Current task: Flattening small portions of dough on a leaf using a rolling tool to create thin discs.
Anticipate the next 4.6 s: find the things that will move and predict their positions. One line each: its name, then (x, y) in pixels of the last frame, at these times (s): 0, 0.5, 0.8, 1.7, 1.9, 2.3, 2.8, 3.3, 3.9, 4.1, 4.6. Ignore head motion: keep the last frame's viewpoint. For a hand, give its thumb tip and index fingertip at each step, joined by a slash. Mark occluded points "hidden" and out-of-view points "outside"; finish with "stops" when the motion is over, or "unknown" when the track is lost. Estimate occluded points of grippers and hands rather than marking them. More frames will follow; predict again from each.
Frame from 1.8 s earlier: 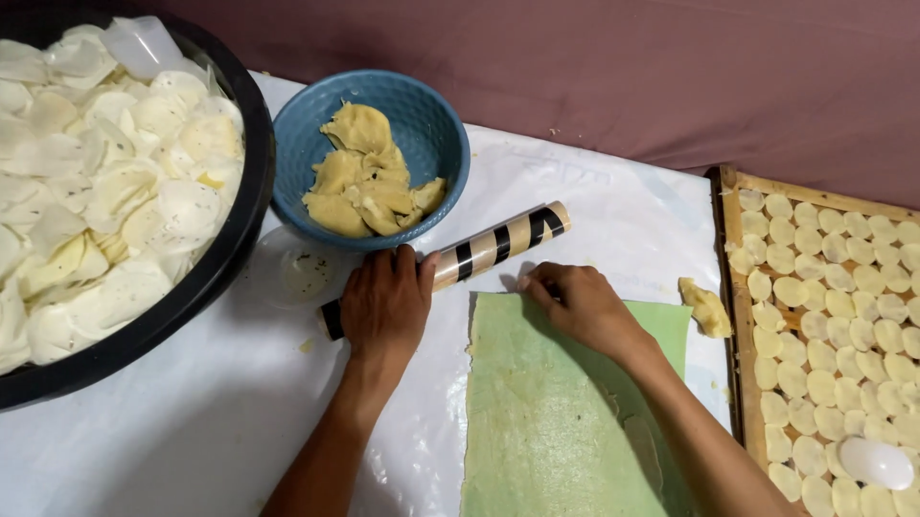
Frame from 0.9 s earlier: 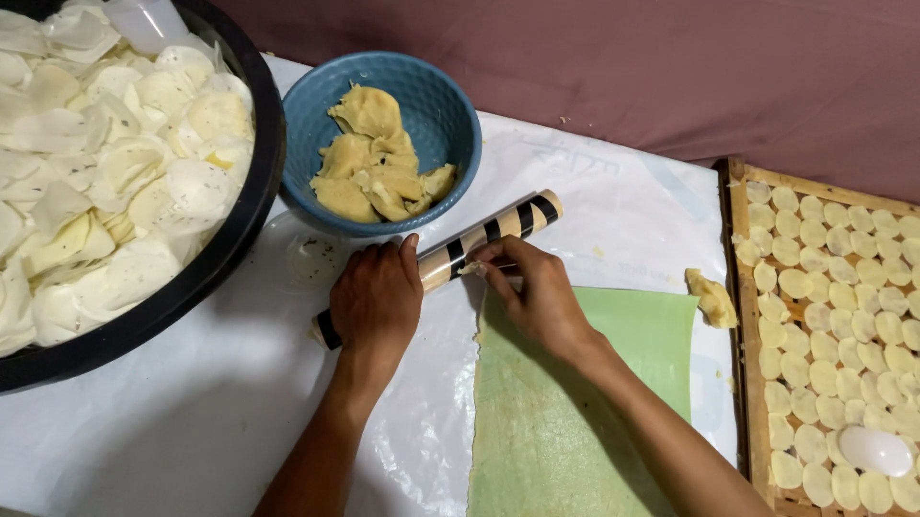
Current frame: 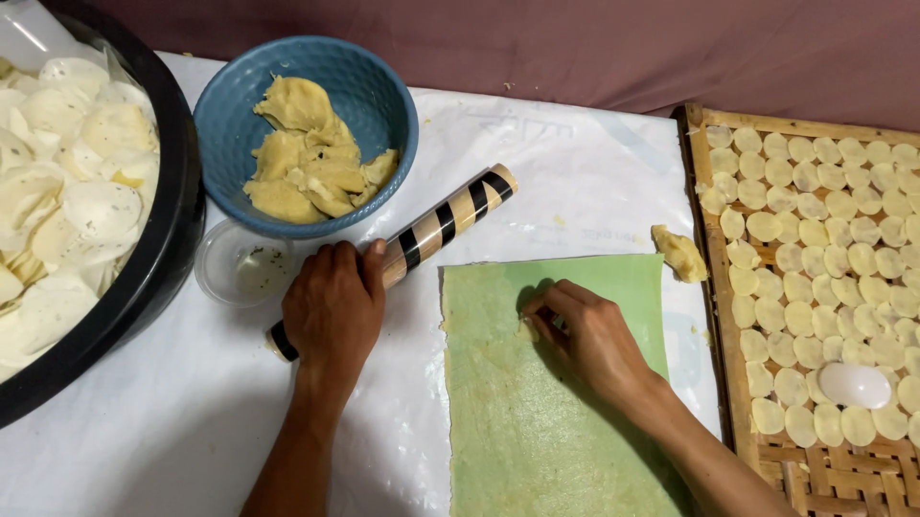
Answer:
black-striped rolling pin: (392, 260) (475, 324) (497, 352) (468, 299) (477, 328) (473, 282) (465, 265) (441, 227) (435, 226) stops
small yellow dough lump: (680, 254) (680, 254) (680, 254) (680, 254) (680, 254) (680, 254) (680, 254) (675, 237) (670, 217) (669, 214) (673, 228)
left hand: (384, 244)/(357, 273) (465, 358)/(462, 306) (498, 376)/(482, 314) (482, 260)/(437, 199) (500, 311)/(455, 245) (483, 231)/(444, 179) (500, 278)/(474, 225) (478, 232)/(445, 196) (473, 229)/(441, 197) stops
right hand: (529, 325)/(524, 318) (603, 353)/(610, 329) (557, 366)/(557, 314) (514, 247)/(512, 197) (521, 307)/(519, 241) (512, 223)/(521, 178) (576, 208)/(585, 171) (660, 275)/(667, 239) (688, 245)/(685, 234) (679, 247)/(684, 237) (693, 279)/(704, 223)

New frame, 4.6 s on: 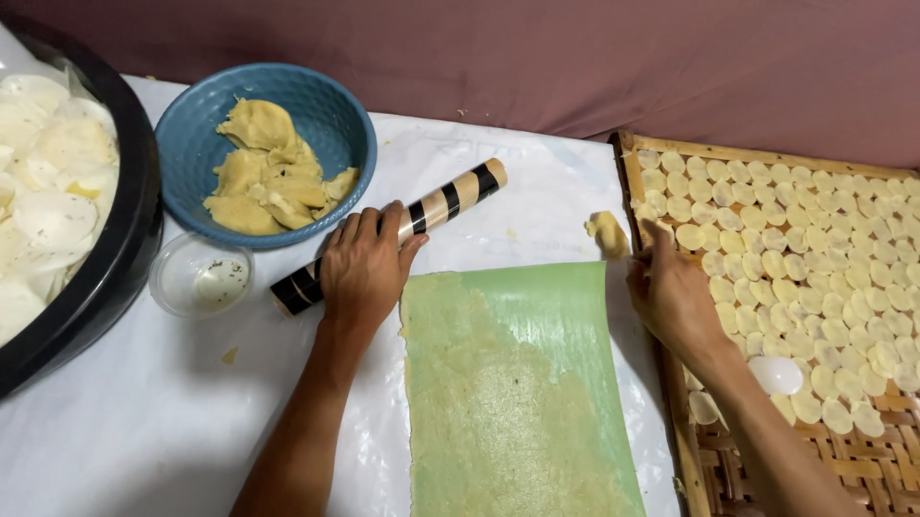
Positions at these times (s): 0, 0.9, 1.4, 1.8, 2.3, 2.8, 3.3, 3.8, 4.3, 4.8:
black-striped rolling pin: (391, 234) (404, 264) (392, 278) (389, 280) (391, 280) (443, 362) (467, 359) (464, 319) (468, 356) (463, 424)
green leaf sheet: (515, 399) (500, 354) (503, 358) (503, 358) (503, 358) (486, 372) (468, 382) stops
tiny dough scrap: hidden (535, 193) (570, 281) (545, 323) (539, 322) (523, 316) (523, 316) (523, 316) (523, 316) (507, 323)
left hand: (427, 237)/(396, 207) (428, 281)/(389, 218) (412, 277)/(396, 259) (407, 278)/(393, 268) (403, 274)/(396, 273) (452, 397)/(460, 336) (484, 375)/(490, 332) (494, 293)/(466, 240) (489, 372)/(480, 325) (482, 442)/(479, 391)
right hand: (633, 278)/(639, 227) (539, 198)/(539, 194) (569, 290)/(565, 280) (553, 338)/(548, 332) (554, 362)/(534, 323) (590, 306)/(581, 290) (555, 352)/(551, 313) (529, 280)/(529, 234) (531, 350)/(535, 293) (525, 328)/(515, 320)

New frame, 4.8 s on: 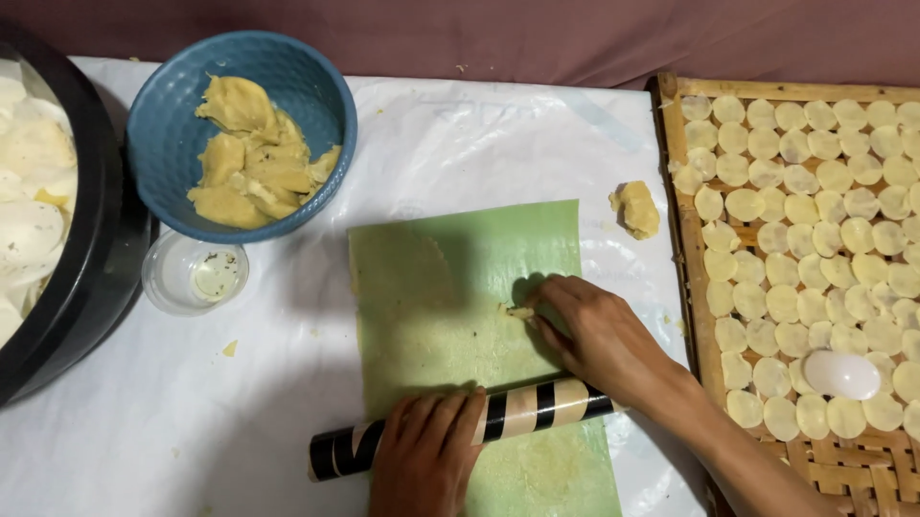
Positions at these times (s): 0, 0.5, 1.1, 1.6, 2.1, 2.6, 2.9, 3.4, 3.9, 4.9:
black-striped rolling pin: (464, 424) (459, 378) (469, 324) (477, 327) (483, 363) (470, 287) (472, 269) (478, 266) (484, 346) (468, 283)
left hand: (486, 441)/(482, 391) (485, 390)/(486, 343) (511, 302)/(480, 249) (517, 330)/(483, 272) (523, 412)/(493, 339) (512, 245)/(478, 181) (504, 188)/(473, 139) (490, 286)/(469, 239) (499, 372)/(470, 329) (501, 301)/(476, 255)
right hand: (537, 321)/(527, 311) (571, 352)/(552, 323) (527, 293)/(539, 233) (535, 323)/(541, 253) (541, 392)/(562, 316) (529, 224)/(539, 165) (542, 164)/(559, 115) (601, 138)/(578, 131) (533, 353)/(531, 318) (550, 243)/(544, 206)

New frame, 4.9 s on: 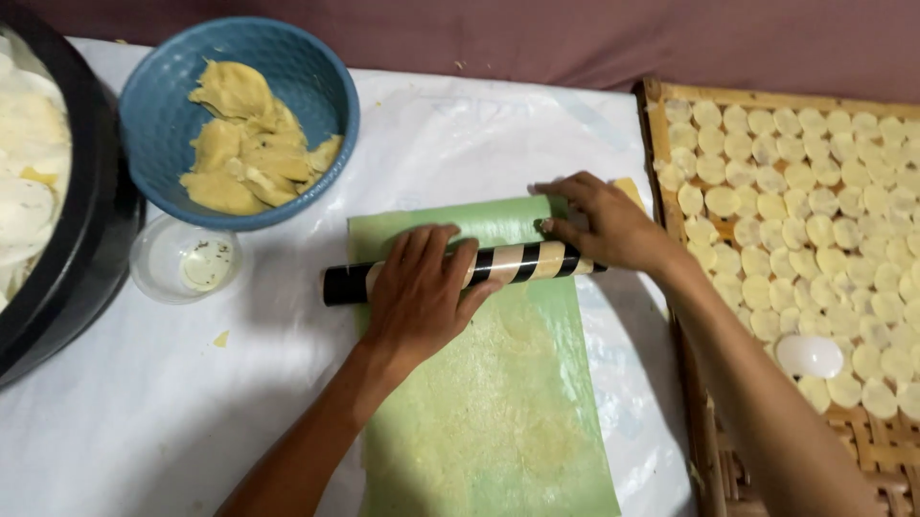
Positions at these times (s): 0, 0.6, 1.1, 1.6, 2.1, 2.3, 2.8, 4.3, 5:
black-striped rolling pin: (466, 270) (456, 254) (441, 249) stops
green leaf sheet: (474, 352) (469, 275) stops
small yellow dough lump: (627, 192) (625, 188) (623, 183) (625, 174) (640, 179) (631, 179) (634, 176) (637, 188) (637, 188)
left hand: (498, 288)/(473, 243) (468, 282)/(463, 232) (467, 268)/(447, 226) (465, 268)/(447, 225) (464, 270)/(446, 225) (464, 270)/(445, 227) (466, 266)/(446, 223) (467, 270)/(448, 228) (467, 271)/(448, 230)
right hand: (545, 231)/(538, 196) (581, 128)/(592, 94) (629, 215)/(637, 200) (643, 191)/(633, 197) (626, 226)/(644, 192) (636, 210)/(628, 196) (656, 257)/(661, 174) (572, 373)/(560, 341) (551, 392)/(555, 361)

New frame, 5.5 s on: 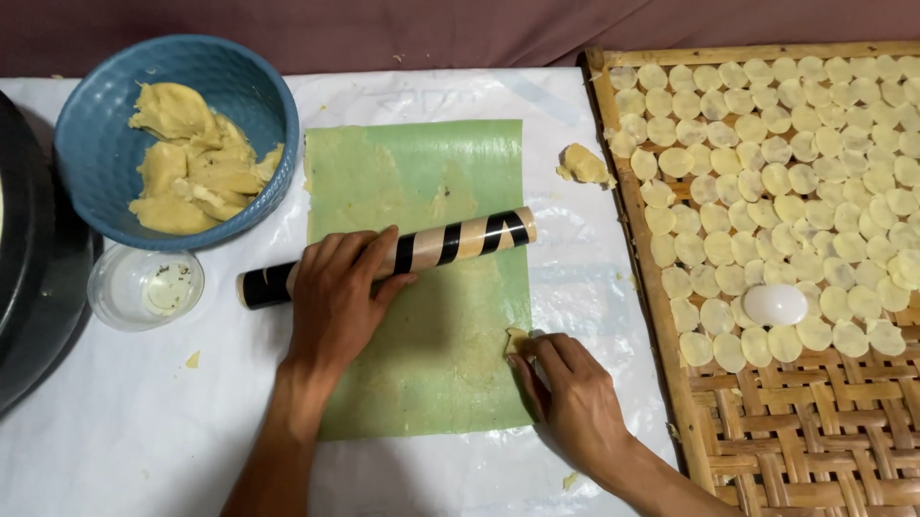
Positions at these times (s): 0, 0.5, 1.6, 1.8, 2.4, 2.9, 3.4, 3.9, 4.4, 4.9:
black-striped rolling pin: (388, 257) (456, 384) (463, 398) (460, 370) (463, 395) (459, 399) (456, 377) (448, 362) (469, 378) (457, 345)
left hand: (413, 277)/(395, 232) (497, 394)/(486, 354) (506, 419)/(467, 359) (507, 364)/(455, 303) (496, 415)/(477, 363) (494, 410)/(484, 365) (504, 371)/(456, 312) (479, 376)/(477, 331) (485, 392)/(483, 359) (482, 326)/(455, 276)
right hand: (513, 358)/(519, 348) (567, 395)/(570, 349) (537, 405)/(547, 337) (530, 348)/(531, 280) (545, 401)/(562, 331) (573, 400)/(587, 345) (544, 366)/(549, 303) (557, 307)/(549, 270) (547, 392)/(551, 350) (521, 319)/(524, 263)

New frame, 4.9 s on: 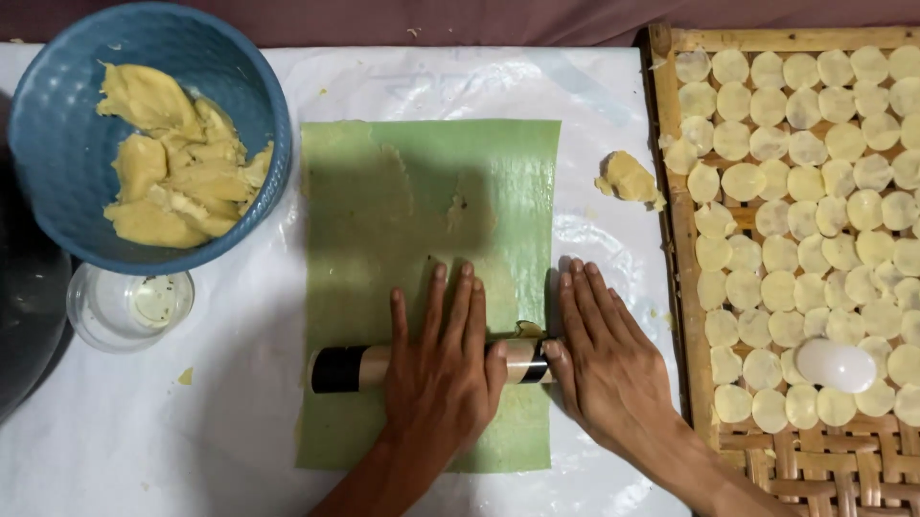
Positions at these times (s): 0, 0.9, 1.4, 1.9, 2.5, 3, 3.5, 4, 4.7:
black-striped rolling pin: (474, 362) (466, 311) (471, 341) (466, 346) (466, 365) (457, 313) (452, 255) (460, 254) (452, 355)
left hand: (505, 342)/(480, 280) (505, 348)/(524, 307) (497, 370)/(488, 324) (516, 321)/(479, 252) (512, 397)/(501, 348) (523, 312)/(472, 248) (498, 192)/(457, 125) (516, 188)/(484, 132) (490, 375)/(484, 327)
right hand: (550, 342)/(562, 275) (616, 172)/(610, 139) (625, 382)/(630, 321) (563, 332)/(577, 263) (556, 374)/(594, 302) (538, 325)/(558, 254) (528, 190)/(542, 122) (525, 149)/(539, 74) (591, 295)/(591, 229)

